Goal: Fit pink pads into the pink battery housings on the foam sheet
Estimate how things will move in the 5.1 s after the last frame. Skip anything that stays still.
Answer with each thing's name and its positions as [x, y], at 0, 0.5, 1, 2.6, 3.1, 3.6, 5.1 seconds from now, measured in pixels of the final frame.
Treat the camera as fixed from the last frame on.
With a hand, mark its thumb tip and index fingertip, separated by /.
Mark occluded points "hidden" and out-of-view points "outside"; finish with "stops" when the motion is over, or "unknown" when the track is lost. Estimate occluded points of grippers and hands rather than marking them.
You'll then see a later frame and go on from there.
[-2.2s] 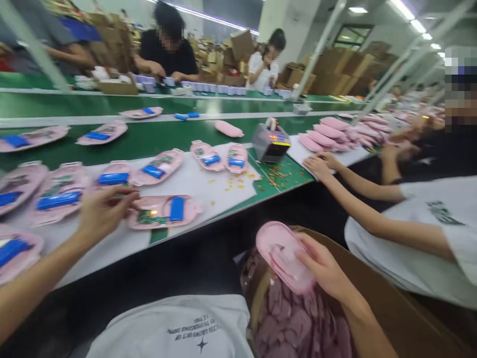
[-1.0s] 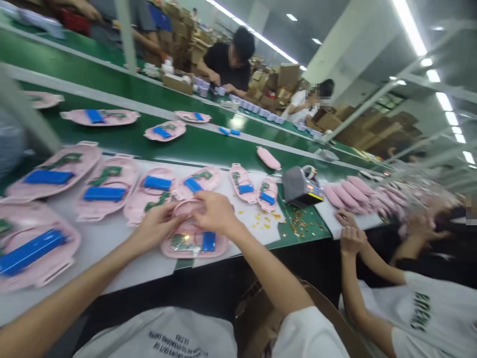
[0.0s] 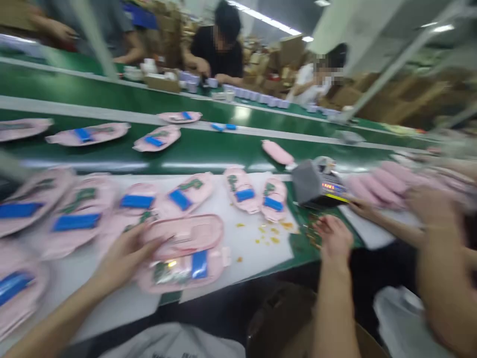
pink oval pad: [183, 237] [194, 233] [195, 233] [262, 152] stops
pink battery housing: [157, 139] [157, 139] [157, 139] hidden hidden [197, 274] [188, 279]
left hand: [166, 241]/[163, 240] [156, 244]/[164, 238] [157, 245]/[164, 234] unknown
right hand: [323, 211]/[322, 218] [162, 234]/[167, 238] [170, 226]/[172, 221] unknown

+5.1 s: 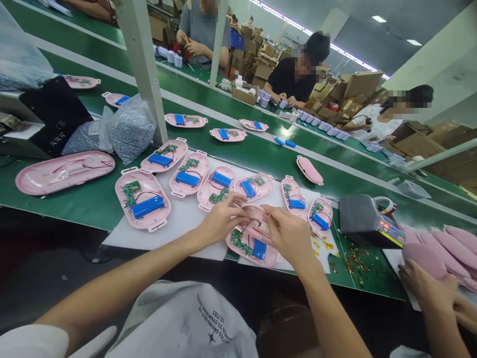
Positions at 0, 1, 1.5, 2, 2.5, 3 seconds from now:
right hand: [269, 214]/[260, 210] [251, 215]/[249, 206] [394, 241]/[369, 239] [387, 239]/[381, 246] [246, 204]/[245, 210] [245, 206]/[256, 204]

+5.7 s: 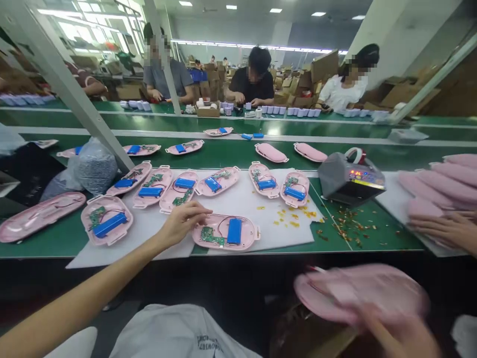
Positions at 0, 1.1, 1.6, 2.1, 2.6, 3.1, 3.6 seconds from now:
pink oval pad: [361, 295] [249, 219] [228, 212] [214, 210] [217, 208] [217, 203] [225, 196]
pink battery housing: [226, 233] [215, 236] [219, 237] stops
left hand: [205, 212]/[210, 215] [176, 230]/[184, 231] [185, 206]/[200, 207] [196, 204]/[204, 207] [200, 204]/[198, 193] [206, 205]/[206, 208] [210, 202]/[212, 201]
right hand: [314, 251]/[319, 243] [235, 209]/[237, 208] [215, 198]/[221, 205] [206, 191]/[206, 194] [207, 200]/[213, 201] [329, 180]/[315, 188] unknown

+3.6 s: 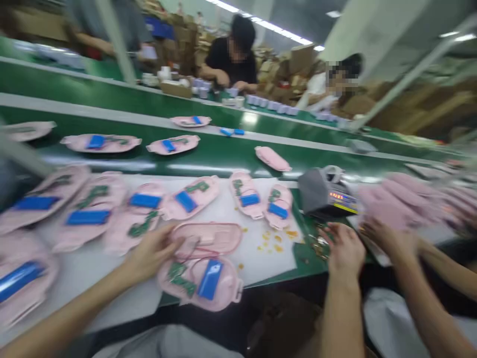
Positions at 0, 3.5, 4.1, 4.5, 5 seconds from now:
pink oval pad: [206, 240] [257, 158] stops
pink oval pad: hidden outside [208, 242] [204, 241] [198, 240]
pink battery housing: [173, 145] [199, 271] [194, 280] stops
left hand: [184, 239]/[186, 233] [179, 265]/[175, 260] [158, 257]/[166, 258] [167, 259]/[175, 244] unknown

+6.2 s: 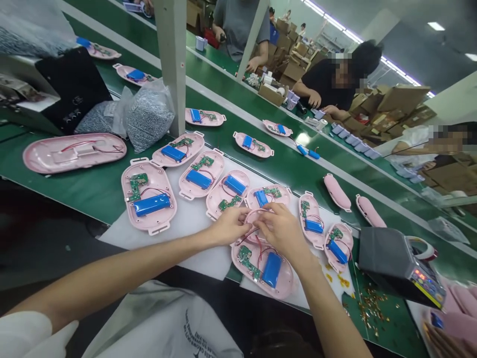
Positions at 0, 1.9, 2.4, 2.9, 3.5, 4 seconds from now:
pink oval pad: [261, 224] [337, 190] stops
pink oval pad: hidden hidden hidden [336, 336] [297, 222] [296, 246]
pink battery housing: [253, 145] hidden [268, 258] [259, 254] [261, 259] [260, 260]
right hand: [258, 220]/[259, 225] outside unknown

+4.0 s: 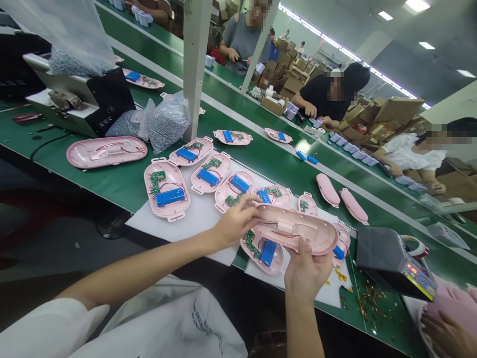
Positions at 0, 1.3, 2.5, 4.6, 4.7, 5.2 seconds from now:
pink oval pad: [294, 230] [271, 221] [260, 245] [318, 182] stops
pink battery housing: [262, 251] [262, 251] [253, 252] [315, 186] stops
pink oval pad: hidden hidden hidden hidden [298, 263] [280, 233]
pink battery housing: [232, 137] [232, 137] [232, 137] [267, 242] [263, 242] [260, 243]
left hand: [261, 217]/[260, 218] [263, 217]/[258, 215] [246, 238]/[263, 238] [261, 223]/[258, 220] [255, 222]/[253, 223] [257, 216]/[258, 218]
right hand: [300, 233]/[319, 223] [401, 272]/[384, 274] [266, 247]/[266, 243] unknown

